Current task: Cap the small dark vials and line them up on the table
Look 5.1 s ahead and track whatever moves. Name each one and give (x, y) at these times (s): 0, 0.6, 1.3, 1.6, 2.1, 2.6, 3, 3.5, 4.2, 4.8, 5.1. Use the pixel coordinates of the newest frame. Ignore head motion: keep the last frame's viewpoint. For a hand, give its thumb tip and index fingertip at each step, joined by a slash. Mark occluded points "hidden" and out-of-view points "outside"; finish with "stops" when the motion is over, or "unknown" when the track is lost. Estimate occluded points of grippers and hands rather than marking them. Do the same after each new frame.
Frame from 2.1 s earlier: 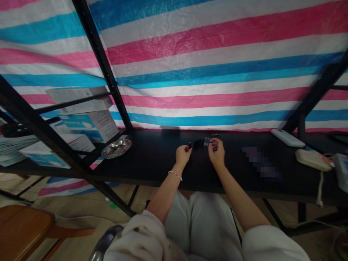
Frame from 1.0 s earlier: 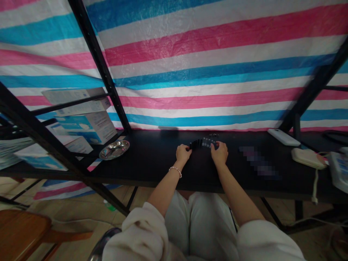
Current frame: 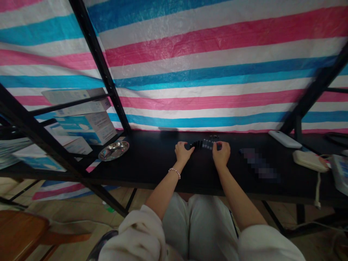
small dark vial: (219, 146) (217, 147) (202, 149) (201, 149) (201, 149) (202, 149) (201, 149) (201, 149) (197, 150) (195, 150) (182, 147)
small vial cap: hidden hidden (192, 144) (193, 144) (194, 146) (196, 148) (196, 149) (197, 149) hidden hidden hidden
left hand: (193, 148)/(187, 144) (194, 146)/(192, 145) (193, 144)/(190, 142) (193, 145)/(190, 144) (194, 147)/(191, 146) (198, 150)/(196, 147) (198, 150)/(197, 148) (199, 151)/(198, 149) (197, 149)/(196, 148) (199, 154)/(199, 152) (187, 146)/(187, 146)
right hand: (216, 143)/(217, 143) (214, 144)/(214, 144) (200, 149)/(199, 146) (198, 150)/(199, 148) (200, 153)/(201, 144) (201, 153)/(202, 143) (200, 154)/(202, 143) (200, 154)/(201, 144) (197, 153)/(195, 145) (198, 152)/(197, 142) (204, 149)/(206, 140)

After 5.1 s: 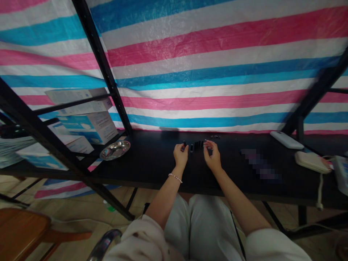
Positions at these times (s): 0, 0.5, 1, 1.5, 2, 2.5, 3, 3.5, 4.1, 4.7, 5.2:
left hand: (188, 146)/(188, 146) (188, 151)/(187, 150) (188, 152)/(188, 150) (189, 151)/(189, 150) (189, 151)/(190, 150) (189, 152)/(189, 150) (189, 152)/(189, 151) (188, 153)/(188, 149) (183, 151)/(184, 146) (182, 148)/(181, 143) (200, 143)/(196, 138)
right hand: (205, 149)/(207, 141) (194, 152)/(195, 149) (192, 152)/(192, 151) (192, 152)/(192, 152) (193, 152)/(194, 153) (193, 152)/(194, 153) (193, 152)/(193, 153) (193, 153)/(194, 151) (215, 144)/(217, 141) (212, 144)/(214, 142) (215, 142)/(217, 142)

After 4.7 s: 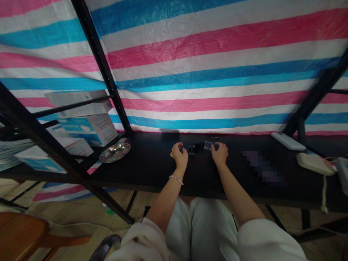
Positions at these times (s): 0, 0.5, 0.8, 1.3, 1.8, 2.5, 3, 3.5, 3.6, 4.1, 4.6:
small dark vial: (216, 146) (219, 147) (218, 147) (219, 147) (217, 147) (208, 147) (202, 151) stops
small vial cap: hidden hidden hidden hidden hidden (190, 143) (189, 148) (189, 148) stops
left hand: (183, 150)/(182, 145) (201, 145)/(196, 140) (204, 148)/(197, 144) (200, 146)/(195, 142) (198, 142)/(196, 140) (190, 145)/(191, 143) (191, 149)/(188, 147) (190, 149)/(188, 148) (190, 150)/(188, 148) (192, 151)/(189, 149) (193, 151)/(191, 151)
right hand: (213, 146)/(215, 144) (216, 144)/(218, 144) (216, 144)/(217, 144) (215, 144)/(216, 144) (215, 144)/(216, 145) (207, 146)/(206, 142) (199, 151)/(200, 148) (198, 153)/(197, 151) (199, 153)/(197, 151) (201, 154)/(198, 150) (201, 157)/(199, 147)

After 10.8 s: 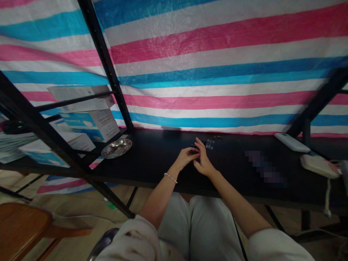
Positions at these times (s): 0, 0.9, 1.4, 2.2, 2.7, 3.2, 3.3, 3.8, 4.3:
small dark vial: (196, 153) (187, 147) stops
left hand: (201, 156)/(199, 152) (190, 154)/(188, 153) (189, 154)/(188, 153) (186, 153)/(186, 152) (184, 148)/(184, 149) (182, 147)/(182, 147) stops
right hand: (193, 160)/(195, 144) (207, 152)/(208, 142) (208, 151)/(209, 141) (214, 148)/(219, 141) (213, 144)/(216, 140) (212, 144)/(214, 138) (212, 144)/(214, 138) (210, 144)/(214, 140) (211, 144)/(212, 143)

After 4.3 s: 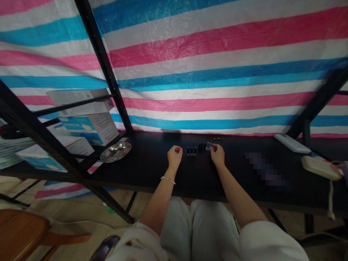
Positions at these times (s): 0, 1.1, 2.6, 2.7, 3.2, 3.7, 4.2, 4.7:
small dark vial: (214, 149) (212, 148) (209, 149) (208, 148) (201, 150) (200, 151) (202, 153) (203, 154)
small vial cap: hidden hidden (187, 140) (188, 143) (189, 147) (188, 147) (190, 149) (191, 150)
left hand: (181, 149)/(181, 150) (202, 146)/(200, 142) (187, 142)/(184, 139) (188, 144)/(185, 142) (190, 149)/(187, 147) (189, 149)/(186, 148) (191, 151)/(188, 149) (192, 152)/(190, 151)
right hand: (211, 147)/(212, 145) (211, 148)/(210, 146) (208, 148)/(206, 144) (207, 148)/(204, 144) (201, 153)/(198, 146) (200, 153)/(198, 149) (201, 154)/(199, 151) (203, 155)/(200, 153)

